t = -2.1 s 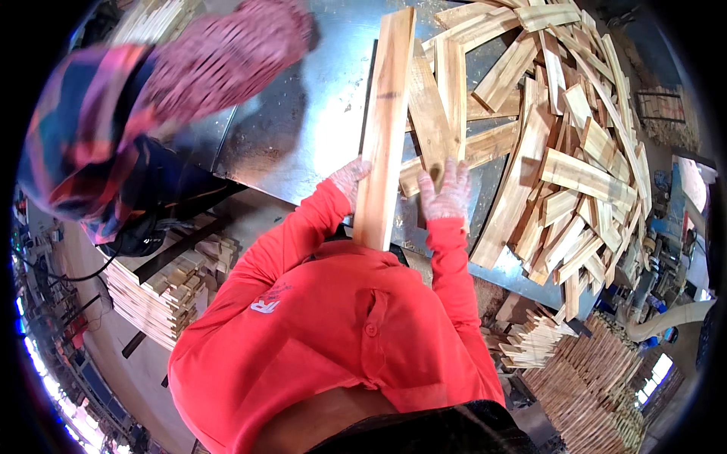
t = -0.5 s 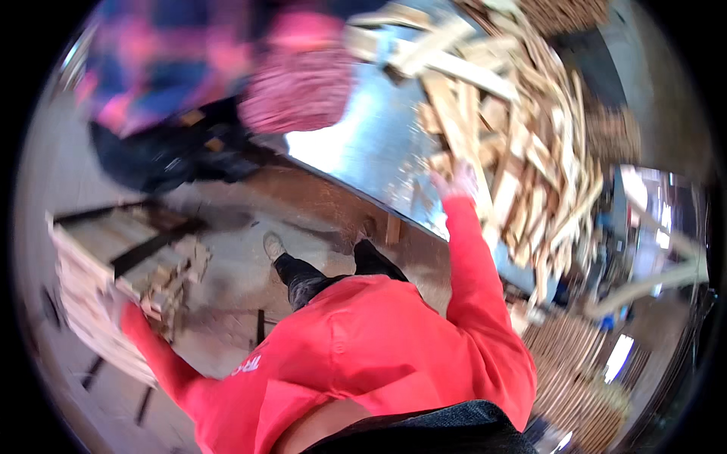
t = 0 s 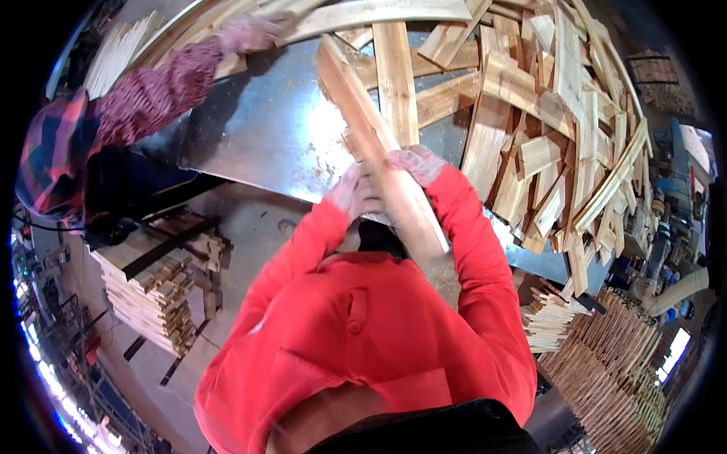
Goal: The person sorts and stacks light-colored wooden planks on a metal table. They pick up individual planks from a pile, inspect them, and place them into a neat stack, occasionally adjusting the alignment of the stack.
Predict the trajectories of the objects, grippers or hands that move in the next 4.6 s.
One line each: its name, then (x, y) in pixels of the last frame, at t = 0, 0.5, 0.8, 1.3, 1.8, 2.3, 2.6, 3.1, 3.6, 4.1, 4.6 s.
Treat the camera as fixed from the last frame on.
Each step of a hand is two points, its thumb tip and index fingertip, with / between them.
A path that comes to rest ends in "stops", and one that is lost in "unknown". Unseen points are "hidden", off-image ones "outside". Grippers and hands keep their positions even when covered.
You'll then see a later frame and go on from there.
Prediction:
tan wooden plank: (381, 148) (357, 159) (371, 149) (390, 185) (383, 199) (373, 204) (375, 209) (382, 191) (357, 186) (343, 176) (343, 172)
light wooden plank: (395, 79) (408, 131) (399, 172) (411, 198) (403, 208) (389, 214) (388, 212) (392, 181) (365, 176) (351, 170) (352, 166)
yellowish knotted wooden plank: hidden hidden (606, 181) (607, 168) (596, 179) (622, 181) (622, 181) (622, 181) hidden hidden hidden
yellowish wooden plank: hidden hidden hidden (609, 178) (609, 178) (604, 123) (542, 142) (439, 124) (416, 106) (372, 142) (371, 144)
pale wooden plank: hidden hidden hidden hidden hidden hidden hidden hidden hidden (365, 74) (376, 126)
left hand: (348, 166)/(365, 168) (361, 138)/(358, 134) (390, 163)/(384, 161) (400, 179)/(390, 180) (393, 190)/(377, 187) (373, 198)/(365, 194) (376, 195)/(374, 190) (377, 175)/(376, 169) (345, 169)/(354, 168) (358, 167)/(353, 164) (356, 147)/(333, 150)
right hand: (389, 160)/(397, 151) (401, 155)/(422, 143) (443, 208)/(455, 192) (565, 210)/(601, 209) (563, 220)/(591, 195) (596, 189)/(621, 172) (571, 205)/(597, 173) (505, 194)/(532, 151) (442, 175)/(460, 116) (388, 134)/(403, 82) (383, 151)/(378, 125)

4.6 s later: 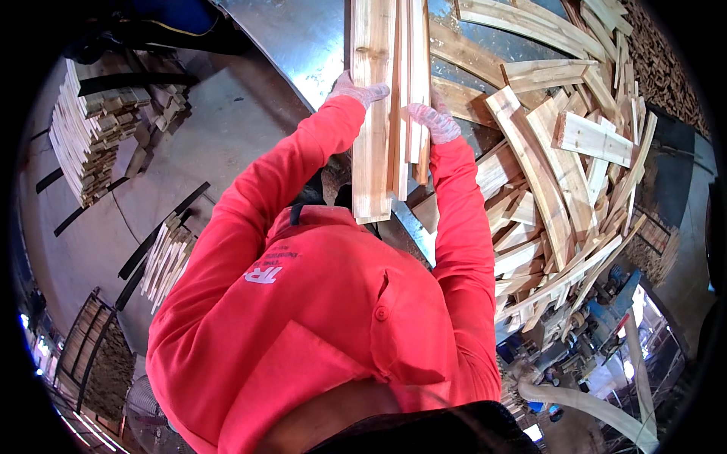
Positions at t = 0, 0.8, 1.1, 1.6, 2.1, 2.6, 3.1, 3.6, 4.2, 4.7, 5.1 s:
tan wooden plank: (359, 102) (342, 86) (359, 76) (322, 61) (326, 57) (325, 30) outside outside outside stops
light wooden plank: (373, 102) (352, 88) (369, 78) (332, 62) (333, 56) (335, 29) outside outside outside stops
yellowish wooden plank: (403, 96) (373, 86) (376, 81) (338, 67) (341, 61) (348, 33) outside outside outside stops
pale wooden plank: (420, 85) (458, 90) (458, 90) (470, 97) (348, 64) (361, 35) outside outside (513, 24) stops
wooden plank with dark knots: hidden hidden hidden hidden hidden hidden hidden (564, 185) (526, 164) (560, 90) (519, 109)
pale wooden plank: hidden hidden hidden hidden hidden hidden hidden hidden (623, 184) (615, 149) (561, 150)
reddish-tan wooden plank: hidden hidden hidden hidden hidden hidden hidden hidden (534, 262) (510, 246) (494, 289)
left hand: (392, 89)/(363, 77) (376, 63)/(330, 35) (379, 90)/(340, 39) (334, 65)/(313, 17) (348, 70)/(323, 16) (324, 25)/(324, 38) (315, 36)/outside outside (495, 201)/(501, 188) (588, 107)/(575, 91) (526, 117)/(520, 117)
right hand: (412, 110)/(418, 86) (355, 136)/(382, 115) (368, 131)/(394, 102) (458, 150)/(462, 126) (324, 136)/(331, 111) (331, 85)/(339, 74) (344, 127)/(362, 102) (505, 202)/(545, 225) (512, 289)/(541, 291) (507, 274)/(538, 269) (490, 320)/(522, 313)

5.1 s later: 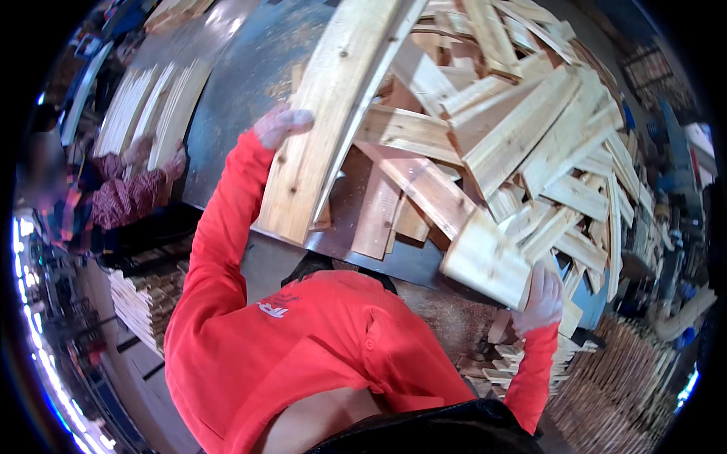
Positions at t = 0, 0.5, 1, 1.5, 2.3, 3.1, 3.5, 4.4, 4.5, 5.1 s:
wooden plank with dark knots: (324, 113) (235, 146) (220, 155) (210, 153) (210, 153) (210, 153) (217, 146) (215, 200) (198, 195) (221, 150)
pale wooden plank: (369, 96) (248, 128) (247, 140) (247, 161) (231, 153) (166, 133) (155, 136) (151, 123) (151, 123) hidden
reddish-tan wooden plank: (488, 263) (341, 167) (251, 130) (254, 153) (236, 143) (170, 130) (159, 135) (157, 125) (157, 125) hidden
brown-streaked wooden plank: (309, 148) (309, 148) (309, 148) (309, 148) (309, 148) (309, 148) (309, 148) (317, 124) (302, 132) (249, 155)
left hand: (314, 116)/(325, 117) (228, 150)/(237, 149) (213, 170)/(217, 173) (259, 162)/(242, 166) (257, 163)/(251, 163) (191, 152)/(181, 147) (160, 149)/(152, 139) (189, 232)/(196, 226) (189, 225)/(194, 221) (212, 155)/(232, 156)
right hand: (515, 298)/(540, 262) (386, 233)/(385, 204) (278, 98)/(271, 103) (263, 162)/(286, 143) (261, 193)/(277, 180) (181, 186)/(182, 161) (205, 198)/(221, 162) (304, 203)/(339, 176) (290, 198)/(321, 173) (270, 188)/(271, 171)

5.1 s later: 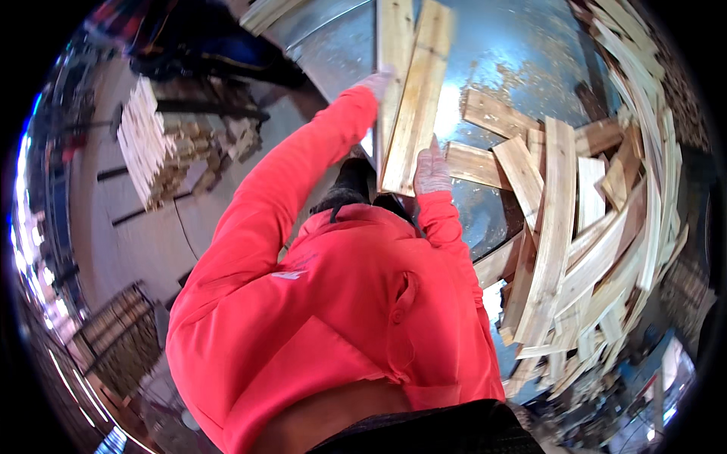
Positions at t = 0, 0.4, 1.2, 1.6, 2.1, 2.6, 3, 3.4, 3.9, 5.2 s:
wooden plank with dark knots: (392, 62) (337, 65) (171, 106) hidden hidden hidden hidden hidden hidden hidden
brown-streaked wooden plank: (418, 96) (318, 50) (167, 112) hidden hidden hidden hidden hidden hidden hidden
yellowish wooden plank: hidden hidden hidden hidden (476, 194) (480, 122) (477, 139) (437, 73) stops
streaked knotted wooden plank: hidden hidden hidden hidden (604, 158) (595, 101) (461, 125) (461, 123) (439, 121) (382, 26)
pinkish knotted wooden plank: hidden hidden hidden hidden (592, 256) (592, 256) (592, 256) (585, 202) (496, 118) (467, 101)
left hand: (387, 65)/(399, 80) (311, 135)/(293, 118) (163, 95)/(157, 108) (162, 114)/(156, 112) (459, 192)/(468, 197) (482, 108)/(478, 111) (452, 96)/(465, 111) (464, 126)/(466, 126) (441, 118)/(442, 118) (391, 41)/(382, 32)
right hand: (422, 152)/(431, 135) (418, 142)/(428, 128) (276, 154)/(275, 143) (419, 144)/(440, 126) (489, 241)/(501, 222) (567, 144)/(578, 143) (516, 185)/(539, 189) (522, 249)/(562, 257) (475, 183)/(518, 166) (574, 52)/(573, 47)

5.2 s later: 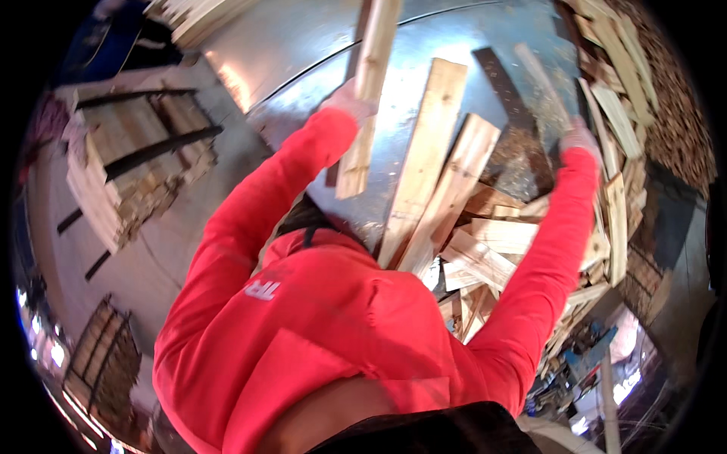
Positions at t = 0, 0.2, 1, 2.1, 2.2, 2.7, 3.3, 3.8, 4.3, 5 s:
yellowish wooden plank: (423, 159) (423, 159) (423, 159) (423, 159) (423, 159) (423, 159) (432, 142) (365, 137) (371, 150) (374, 110)
streaked knotted wooden plank: (369, 91) (384, 75) (355, 134) (269, 152) (220, 158) (99, 176) hidden hidden hidden hidden
light wooden plank: (545, 85) (586, 97) (446, 169) (291, 142) (243, 146) (108, 166) hidden hidden hidden hidden
reddish knotted wooden plank: hidden hidden hidden hidden hidden hidden (500, 259) (500, 259) (421, 196) (387, 158)
left hand: (376, 105)/(365, 83) (392, 82)/(382, 53) (337, 121)/(378, 101) (280, 177)/(272, 157) (240, 198)/(230, 176) (112, 170)/(106, 177) (164, 135)/(167, 120) (385, 196)/(390, 197) (373, 179)/(382, 187) (377, 191)/(375, 180)
right hand: (574, 129)/(574, 119) (580, 80)/(591, 73) (439, 172)/(458, 149) (339, 121)/(341, 110) (341, 129)/(345, 115) (305, 163)/(317, 146) (377, 185)/(427, 177) (405, 213)/(423, 185) (407, 205)/(402, 183) (428, 182)/(474, 177)

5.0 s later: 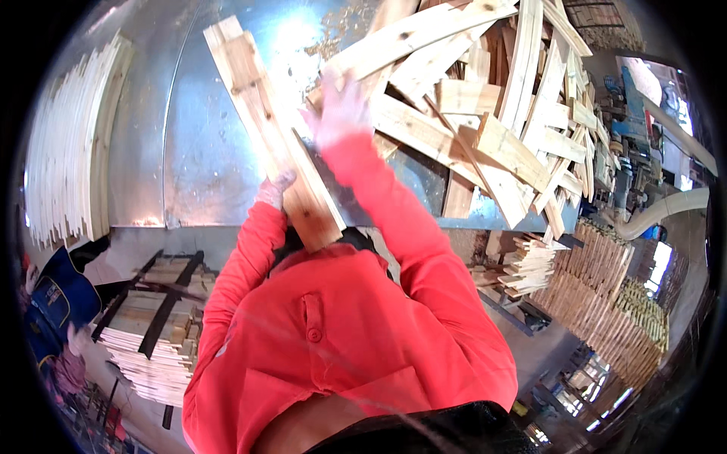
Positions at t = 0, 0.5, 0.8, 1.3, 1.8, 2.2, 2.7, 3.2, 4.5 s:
yellowish wooden plank: (261, 125) (258, 126) (243, 100) (242, 99) (271, 134) (253, 153) (256, 108) (245, 97) (118, 115)
reddish knotted wooden plank: (278, 142) (269, 143) (230, 123) (225, 125) (281, 126) (260, 154) (266, 104) (260, 91) (128, 117)
wooden plank with dark knot: (409, 40) (414, 73) (294, 138) (287, 139) (257, 126) (238, 150) (242, 111) (221, 105) (108, 113)
pinkish striped wooden plank: (386, 34) (386, 34) (386, 34) (372, 81) (339, 102) (339, 88) stops
pale wooden plank: hidden hidden (462, 45) (462, 45) (462, 45) (462, 45) (462, 45) (462, 45) (479, 35)
left hand: (292, 169)/(292, 165) (272, 179)/(281, 174) (268, 174)/(276, 159) (257, 175)/(257, 169) (280, 204)/(229, 174) (225, 166)/(244, 147) (284, 147)/(226, 137) (247, 146)/(239, 145) (219, 194)/(218, 173)
right hand: (297, 122)/(330, 78) (309, 136)/(315, 124) (262, 204)/(265, 189) (375, 138)/(364, 114) (333, 170)/(331, 145) (305, 161)/(321, 128) (284, 194)/(282, 156) (243, 179)/(267, 132) (419, 48)/(470, 43)

